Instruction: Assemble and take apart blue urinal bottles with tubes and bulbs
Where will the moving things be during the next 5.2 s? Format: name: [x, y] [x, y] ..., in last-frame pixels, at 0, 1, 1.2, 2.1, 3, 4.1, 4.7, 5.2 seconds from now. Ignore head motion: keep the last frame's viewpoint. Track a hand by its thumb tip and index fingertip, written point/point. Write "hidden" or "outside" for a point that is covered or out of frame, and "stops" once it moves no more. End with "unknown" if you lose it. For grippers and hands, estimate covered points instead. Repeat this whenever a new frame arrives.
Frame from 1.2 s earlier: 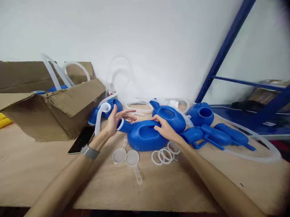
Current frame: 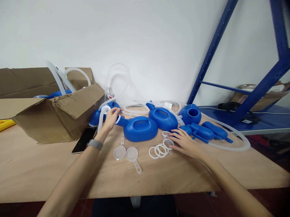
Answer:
white plastic ring: [168, 144] [142, 133] [141, 134] [136, 133] [135, 132] [127, 128] [131, 134] [135, 136]
small blue bulb cup with handle: [186, 130] [186, 130] [186, 130] [180, 132] [143, 132] [140, 127] [143, 134] [146, 133]
left hand: [121, 107]/[121, 110] [143, 139]/[144, 127] [143, 140]/[143, 129] [140, 137]/[138, 126] [137, 135]/[136, 125] [132, 129]/[130, 123] [133, 137]/[134, 126] [138, 143]/[138, 127]
right hand: [169, 146]/[165, 139] [143, 134]/[143, 127] [141, 136]/[141, 129] [181, 142]/[167, 133] [142, 136]/[136, 124] [144, 133]/[150, 114] [149, 134]/[146, 126] [150, 130]/[145, 124]

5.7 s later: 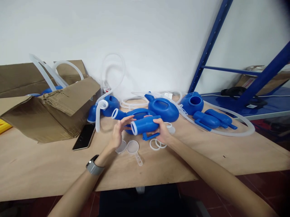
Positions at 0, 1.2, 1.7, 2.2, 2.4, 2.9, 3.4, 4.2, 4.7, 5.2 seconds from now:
white plastic ring: [134, 128] [142, 120] [144, 119] [134, 124] [135, 122] [128, 130] [127, 133] [129, 145] [128, 138] hidden
small blue bulb cup with handle: [146, 125] [153, 118] [153, 117] [145, 122] [146, 121] [141, 127] [141, 130] [139, 138] [138, 134] [142, 124]
clear cap with strap: [133, 147] [135, 147] [130, 129] [132, 126] [132, 123] [126, 131] [127, 137] [128, 146] [126, 139] [129, 127]
left hand: [120, 119]/[134, 116] [139, 155]/[142, 140] [131, 123]/[129, 128] [137, 133]/[132, 115] [134, 130]/[128, 111] [123, 124]/[129, 120] unknown
right hand: [151, 120]/[144, 118] [160, 110]/[156, 108] [160, 107]/[161, 103] [152, 114]/[148, 113] [152, 116]/[149, 112] [148, 127]/[144, 116] [145, 134]/[143, 124] [141, 132]/[138, 128] [139, 132]/[138, 125] [150, 117]/[145, 113]

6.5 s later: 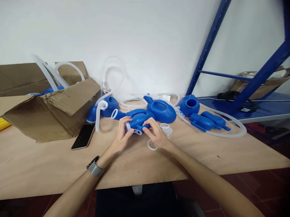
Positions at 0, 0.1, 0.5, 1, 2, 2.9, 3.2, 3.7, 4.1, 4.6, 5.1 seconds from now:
small blue bulb cup with handle: [138, 122] [138, 122] [140, 123] [141, 124] [140, 123] [140, 124] [140, 123] [140, 124] [139, 122] [130, 121] [143, 135]
clear cap with strap: [129, 127] [129, 127] [130, 128] [131, 131] [129, 128] [129, 131] [129, 129] [129, 128] [127, 127] [119, 126] [133, 138]
right hand: [143, 127]/[143, 127] [142, 130]/[143, 126] [141, 132]/[145, 128] [141, 132]/[145, 131] [142, 133]/[144, 131] [141, 134]/[144, 133] [142, 134]/[144, 132] [141, 134]/[144, 131] [140, 134]/[142, 130] [156, 119]/[155, 119] [162, 126]/[161, 127]

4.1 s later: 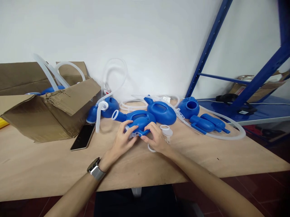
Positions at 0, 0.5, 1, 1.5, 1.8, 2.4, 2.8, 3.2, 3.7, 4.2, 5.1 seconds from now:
small blue bulb cup with handle: [140, 124] [130, 122] [144, 136] [146, 139] stops
clear cap with strap: [128, 128] [119, 127] [134, 139] [136, 146] hidden hidden hidden hidden [136, 143] stops
translucent tube with cap: [161, 97] [161, 97] [161, 97] [161, 97] [161, 97] [156, 97] [147, 66] [150, 47] [117, 104] [119, 125] [111, 122]
large blue urinal bottle: [138, 115] [138, 115] [138, 115] [138, 115] [138, 115] [138, 115] [138, 115] [138, 115] [138, 115] [138, 115] [137, 122]
left hand: [136, 133]/[138, 127] [128, 124]/[123, 119] [142, 140]/[140, 130] [142, 151]/[147, 133] [146, 155]/[149, 134] [145, 154]/[148, 135] [145, 154]/[148, 135] [146, 154]/[148, 134] [131, 124]/[129, 115] [116, 107]/[120, 98] [126, 137]/[132, 128]
right hand: [141, 136]/[143, 132] [157, 120]/[155, 120] [162, 128]/[161, 129] [162, 128]/[160, 128] [163, 110]/[159, 105] [154, 100]/[155, 99] [163, 76]/[163, 76] [167, 60]/[168, 58] [120, 107]/[120, 107] [127, 108]/[122, 101] [134, 118]/[132, 111]

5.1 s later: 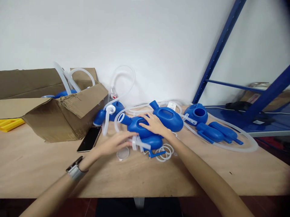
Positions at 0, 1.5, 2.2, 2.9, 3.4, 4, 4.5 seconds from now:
translucent tube with cap: [118, 127] [104, 125] [101, 126] [102, 123] [104, 125] [105, 125] [105, 112]
left hand: [131, 142]/[138, 133] [124, 125]/[126, 113] [128, 120]/[126, 124] [126, 119]/[127, 121] [126, 120]/[127, 122] [129, 124]/[131, 116] [135, 117]/[132, 120]

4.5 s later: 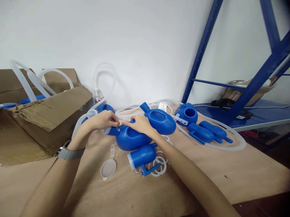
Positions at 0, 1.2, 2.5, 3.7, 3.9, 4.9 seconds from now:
translucent tube with cap: [79, 122] [78, 126] [85, 131] [81, 136] [79, 137] [85, 118]
left hand: [121, 124]/[118, 128] [119, 124]/[114, 126] [105, 129]/[110, 118] [98, 130]/[106, 119] [103, 125]/[111, 115] [120, 125]/[119, 117]
right hand: [121, 122]/[132, 125] [120, 127]/[129, 125] [128, 126]/[126, 119] [137, 130]/[129, 120] [137, 128]/[130, 119] [161, 175]/[146, 156]

